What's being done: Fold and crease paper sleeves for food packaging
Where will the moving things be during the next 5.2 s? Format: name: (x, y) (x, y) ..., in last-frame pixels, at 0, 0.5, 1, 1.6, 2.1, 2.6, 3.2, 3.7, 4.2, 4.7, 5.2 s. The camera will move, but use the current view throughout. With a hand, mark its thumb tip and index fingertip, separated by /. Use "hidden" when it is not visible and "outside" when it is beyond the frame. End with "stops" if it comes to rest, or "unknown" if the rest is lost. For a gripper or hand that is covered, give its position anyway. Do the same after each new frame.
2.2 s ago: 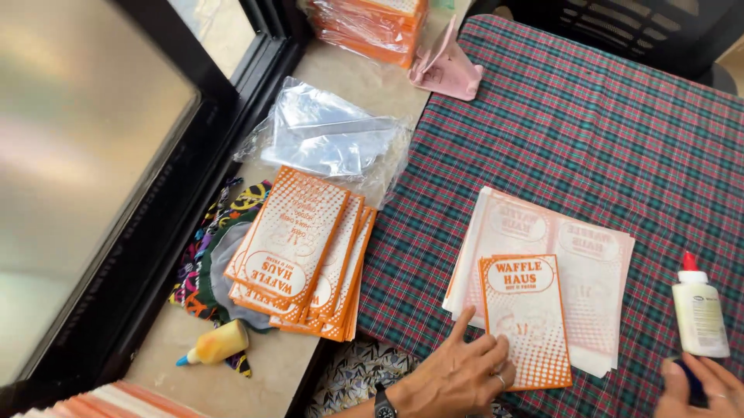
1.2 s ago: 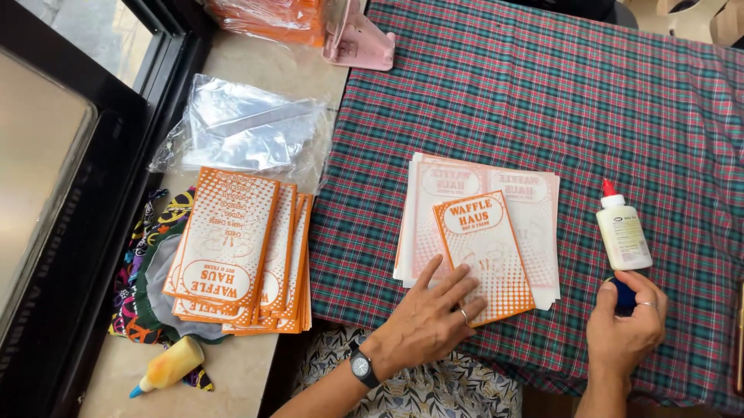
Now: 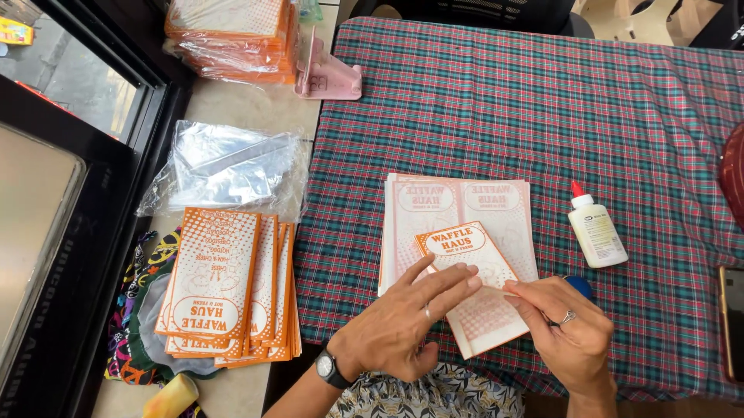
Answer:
folded orange Waffle Haus sleeve: (474, 284) (470, 274) (484, 336) (216, 270) (199, 287) stops
stack of unfolded printed sleeve sheets: (458, 221) (458, 221) (458, 221) (459, 241) (459, 243) (463, 244) (499, 247) (507, 253) (506, 244) (505, 260) (506, 256)
left hand: (429, 352)/(479, 279) (476, 313)/(491, 295) (440, 341)/(464, 322) (191, 231)/(176, 209) (416, 266)/(379, 230) (404, 243)/(393, 223) (436, 257)/(422, 239) (434, 252)/(432, 252) stops
right hand: (512, 299)/(511, 288) (518, 325)/(514, 301) (507, 346)/(513, 315) (515, 294)/(532, 271) (504, 302)/(535, 271) (512, 272)/(532, 266) (513, 275)/(533, 257) (513, 270)/(529, 261) (518, 272)/(542, 256) (518, 275)/(538, 258) (514, 275)/(535, 261)

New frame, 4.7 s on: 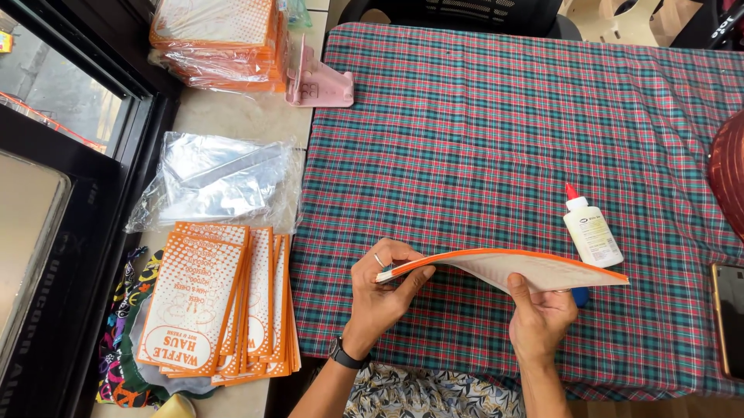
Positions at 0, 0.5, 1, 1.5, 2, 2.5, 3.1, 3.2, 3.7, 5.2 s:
stack of unfolded printed sleeve sheets: (502, 265) (503, 261) (500, 262) (484, 246) (463, 255) stops
left hand: (431, 266)/(425, 261) (429, 265)/(427, 262) (430, 263)/(423, 260) (427, 248)/(417, 228) (442, 291)/(443, 284) (450, 314)/(441, 308) (448, 317)/(442, 309) (449, 318)/(442, 311) (449, 319)/(437, 314) (449, 316)/(427, 321)
right hand: (514, 278)/(534, 261) (511, 278)/(531, 264) (516, 285)/(538, 258) (525, 288)/(533, 270) (513, 295)/(513, 280) (517, 293)/(537, 269) (477, 325)/(475, 309) (475, 323)/(474, 306) stops

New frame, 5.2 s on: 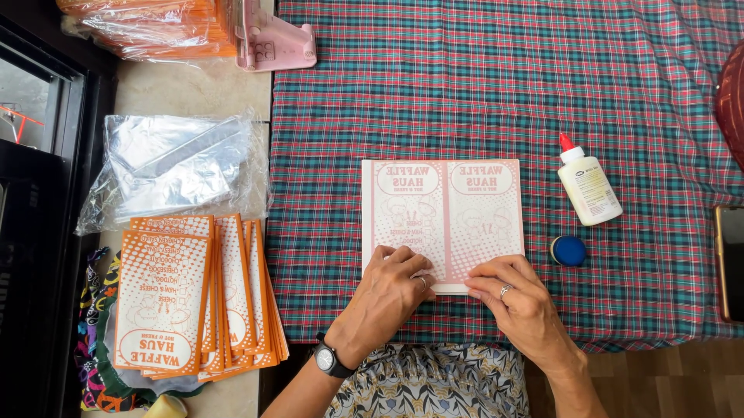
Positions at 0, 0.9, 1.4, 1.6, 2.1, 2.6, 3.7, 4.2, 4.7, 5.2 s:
left hand: (438, 292)/(416, 298) (437, 292)/(422, 291) (434, 290)/(413, 296) (436, 292)/(420, 295) (439, 295)/(420, 299) (422, 285)/(413, 302) (422, 281)/(411, 300) (423, 282)/(413, 298) (430, 284)/(417, 294) (428, 277)/(423, 286)
right hand: (468, 292)/(466, 279) (466, 291)/(466, 279) (465, 289)/(466, 279) (461, 293)/(464, 279) (463, 292)/(459, 281) (462, 291)/(459, 282) (464, 290)/(460, 282) (462, 290)/(461, 280) (462, 286)/(461, 277) (447, 285)/(447, 279)

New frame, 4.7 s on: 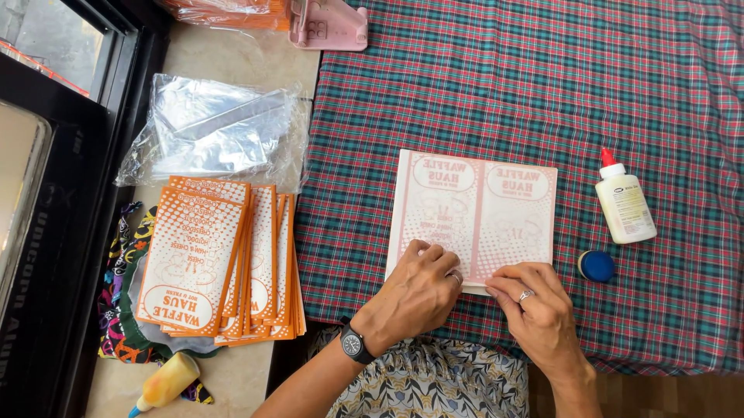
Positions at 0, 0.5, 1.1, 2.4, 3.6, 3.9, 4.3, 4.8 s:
left hand: (458, 281)/(443, 290) (457, 274)/(451, 283) (445, 285)/(433, 282) (432, 272)/(423, 294) stops
right hand: (489, 288)/(490, 279) (475, 285)/(477, 279) (470, 290)/(476, 277) stops

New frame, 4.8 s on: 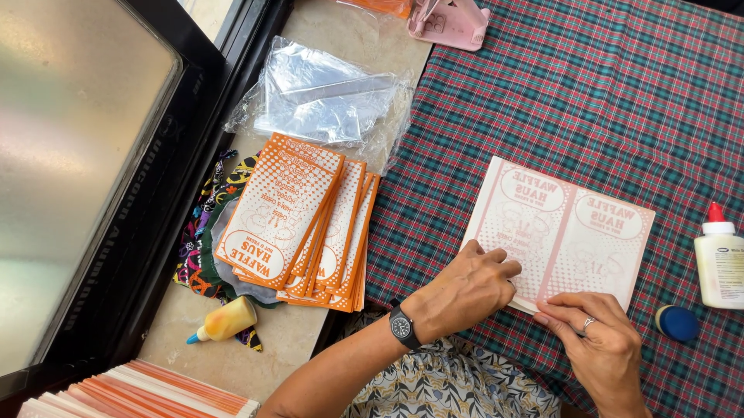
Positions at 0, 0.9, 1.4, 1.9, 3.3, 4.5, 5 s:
left hand: (500, 286)/(486, 301) (498, 286)/(484, 301) (500, 285)/(483, 303) (502, 287)/(485, 302) (506, 293)/(490, 306) (511, 295)/(496, 304) (507, 287)/(494, 302)
right hand: (537, 315)/(541, 303) (537, 315)/(541, 304) (538, 316)/(542, 304) (537, 314)/(542, 303) (530, 317)/(539, 302) (531, 305)/(533, 300) (529, 301)/(533, 299)

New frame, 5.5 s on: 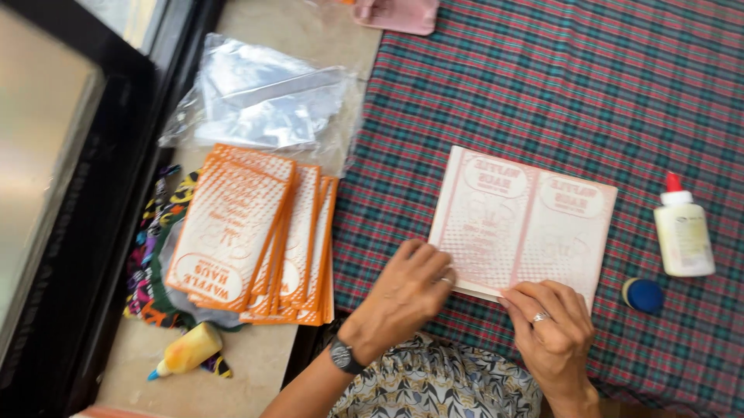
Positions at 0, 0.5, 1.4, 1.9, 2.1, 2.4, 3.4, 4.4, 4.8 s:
left hand: (451, 280)/(449, 276) (445, 276)/(441, 261) (446, 263)/(436, 259) (447, 260)/(433, 263) (446, 259)/(431, 266) (429, 261)/(458, 263) (503, 337)/(512, 281) (508, 351)/(516, 285) (506, 349)/(514, 284)
right hand: (503, 294)/(504, 293) (502, 290)/(507, 288) (506, 287)/(517, 280) (505, 284)/(516, 283) (504, 283)/(516, 283) (503, 283)/(516, 284) (536, 296)/(542, 286) (557, 302)/(571, 298) (566, 301)/(580, 296)

